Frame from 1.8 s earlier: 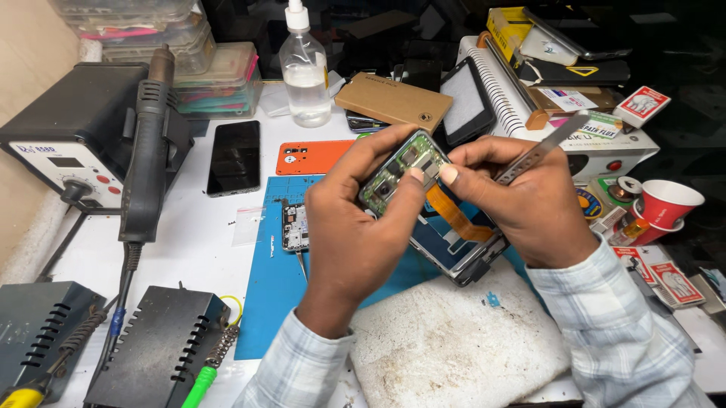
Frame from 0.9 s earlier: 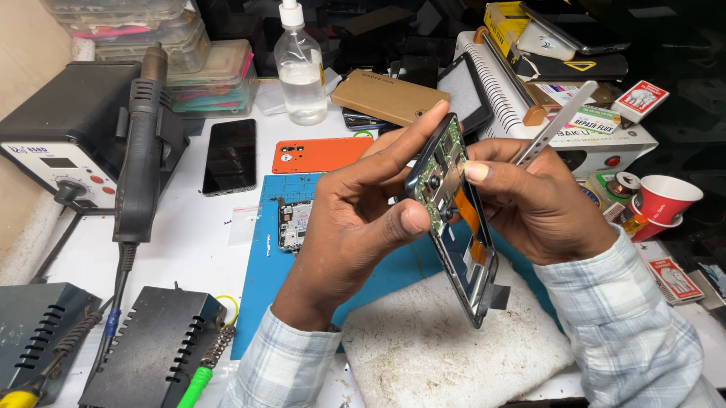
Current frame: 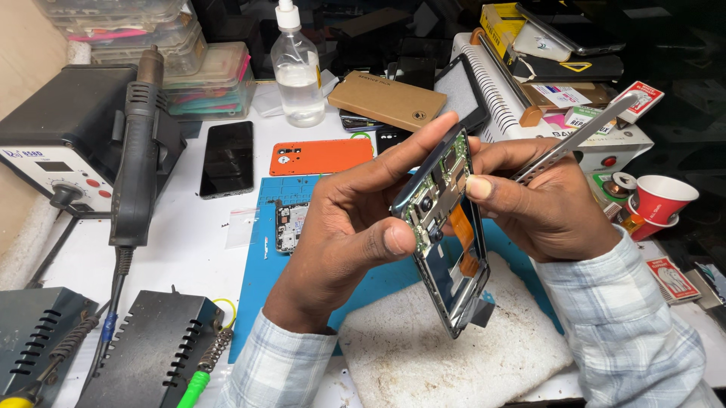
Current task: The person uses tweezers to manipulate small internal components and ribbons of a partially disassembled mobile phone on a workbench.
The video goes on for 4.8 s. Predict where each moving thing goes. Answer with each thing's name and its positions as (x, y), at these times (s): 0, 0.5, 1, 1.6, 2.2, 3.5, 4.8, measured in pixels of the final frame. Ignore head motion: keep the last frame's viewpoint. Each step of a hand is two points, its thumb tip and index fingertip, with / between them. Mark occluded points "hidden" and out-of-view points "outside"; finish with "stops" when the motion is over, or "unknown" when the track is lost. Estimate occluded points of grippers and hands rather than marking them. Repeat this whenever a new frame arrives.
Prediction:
opened phone with orange ribbon cable: (447, 229) (437, 238) (437, 238) (420, 241) (414, 243) (410, 238) (391, 222)
perforated steel tweezers: (571, 143) (568, 148) (566, 147) (553, 159) (542, 155) (533, 155) (458, 181)
left hand: (401, 244)/(441, 125) (409, 241)/(449, 141) (418, 245)/(449, 143) (391, 223)/(435, 148) (377, 209)/(431, 138) (361, 168)/(417, 122) (351, 140)/(403, 154)
right hand: (478, 184)/(466, 192) (473, 197)/(456, 191) (473, 196)/(454, 187) (458, 205)/(446, 201) (452, 197)/(442, 191) (453, 184)/(433, 187) (414, 188)/(407, 184)

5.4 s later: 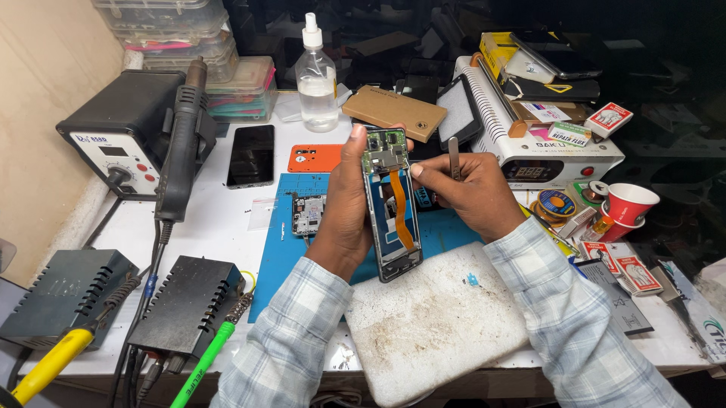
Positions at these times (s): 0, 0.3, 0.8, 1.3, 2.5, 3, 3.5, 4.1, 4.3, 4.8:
opened phone with orange ribbon cable: (391, 204) (377, 203) (383, 198) (380, 196) (380, 199) (376, 199) (383, 202) (384, 202) (384, 202) (378, 197)
perforated steel tweezers: (455, 164) (474, 139) (484, 135) (476, 143) (475, 142) (463, 138) (445, 158) (435, 162) (441, 154) (493, 116)
left hand: (358, 132)/(403, 136) (323, 139)/(380, 132) (384, 148)/(388, 124) (387, 154)/(386, 120) (393, 156)/(392, 146) (385, 157)/(387, 144) (395, 160)/(393, 151) (395, 160)/(396, 154) (395, 162)/(396, 154) (384, 154)/(384, 138)
right hand: (417, 172)/(410, 175) (477, 126)/(458, 147) (446, 144)/(466, 129) (436, 150)/(453, 143) (434, 151)/(453, 143) (443, 149)/(431, 149) (408, 169)/(413, 171) (410, 175)/(416, 172) (410, 177)/(414, 176) (483, 114)/(453, 137)

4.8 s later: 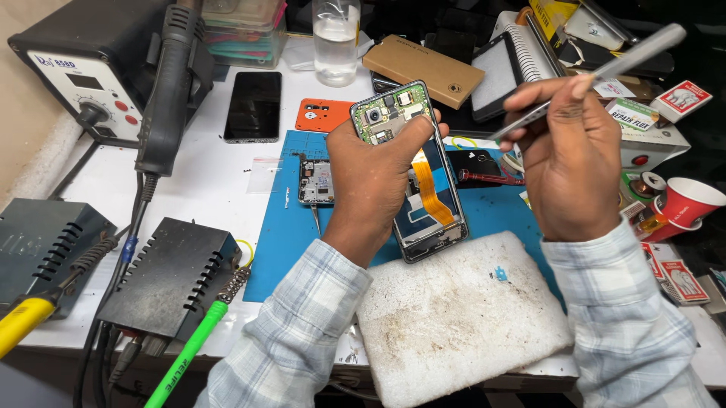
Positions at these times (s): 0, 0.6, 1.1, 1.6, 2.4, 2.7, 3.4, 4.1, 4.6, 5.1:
perforated steel tweezers: (583, 83) (539, 124) (537, 125) (539, 125) (540, 125) (543, 126) (535, 137) (542, 134) (541, 131) (545, 127)
left hand: (427, 120)/(427, 100) (427, 125)/(426, 115) (427, 127)/(424, 116) (427, 125)/(425, 117) (428, 127)/(427, 117) (428, 127)/(427, 117) (431, 123)/(429, 115) (431, 126)/(430, 116) (432, 123)/(428, 116) (436, 122)/(433, 112)
right hand: (572, 79)/(521, 106) (475, 127)/(498, 120) (474, 131)/(495, 121) (477, 129)/(497, 123) (476, 131)/(497, 123) (480, 130)/(501, 123) (471, 135)/(492, 128) (476, 134)/(500, 127) (476, 131)/(499, 119) (483, 129)/(502, 126)

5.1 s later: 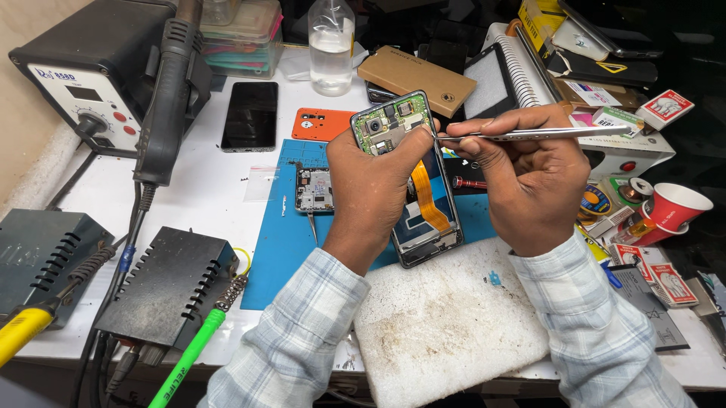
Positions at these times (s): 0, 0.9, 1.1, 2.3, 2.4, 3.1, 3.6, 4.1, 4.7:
opened phone with orange ribbon cable: (408, 180) (404, 184) (404, 184) (419, 181) (418, 181) (417, 180) (416, 182) (422, 182) (423, 184)
perforated steel tweezers: (533, 134) (520, 120) (478, 150) (489, 163) (491, 161) (522, 121) (521, 118) (523, 122) (519, 128)
left hand: (429, 129)/(426, 119) (414, 135)/(347, 75) (414, 133)/(349, 76) (425, 131)/(371, 71) (427, 133)/(371, 73) (433, 131)/(374, 66) (438, 135)/(383, 69) (445, 138)/(389, 65) (422, 139)/(385, 66)
right hand: (474, 136)/(492, 133) (486, 130)/(473, 119) (433, 161)/(444, 138) (446, 145)/(452, 138) (445, 145)/(451, 139) (457, 149)/(454, 149) (458, 155)/(457, 155) stops

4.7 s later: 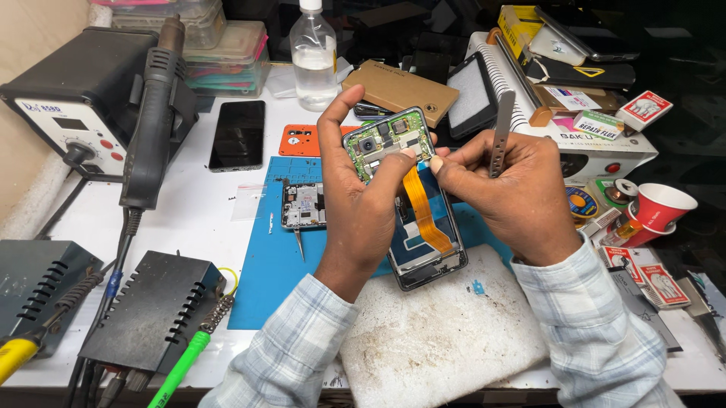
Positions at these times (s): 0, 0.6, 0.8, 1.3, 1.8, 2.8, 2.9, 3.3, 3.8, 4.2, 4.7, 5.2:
opened phone with orange ribbon cable: (408, 199) (403, 196) (403, 198) (399, 198) (398, 197) (391, 190) stops
perforated steel tweezers: (500, 141) (502, 146) (499, 148) (544, 106) (529, 123) (527, 136) stops
left hand: (404, 156)/(363, 86) (416, 154)/(363, 83) (419, 152)/(363, 84) (405, 150)/(353, 89) (407, 150)/(351, 88) (400, 142)/(339, 82) stops
right hand: (443, 167)/(446, 169) (441, 165)/(443, 164) (437, 164)/(439, 163) (553, 96)/(522, 110) (471, 131)/(486, 120) (457, 130)/(478, 126) (462, 137)/(481, 129) (459, 135)/(477, 128) (460, 133)/(479, 131) (460, 130)/(479, 128) stops

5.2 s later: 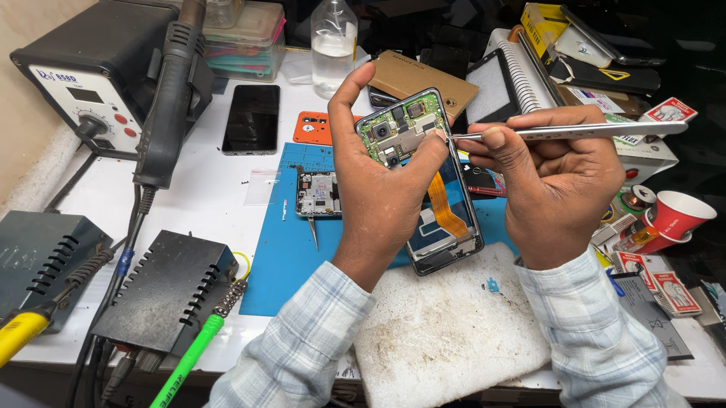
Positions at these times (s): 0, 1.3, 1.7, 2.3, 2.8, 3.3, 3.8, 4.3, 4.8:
right hand: (496, 127)/(520, 120) (492, 131)/(516, 124) (493, 134)/(517, 127) (495, 130)/(516, 124) (492, 129)/(516, 122) (493, 131)/(517, 125) (493, 131)/(516, 124) (491, 129)/(515, 121) (508, 135)/(532, 128)

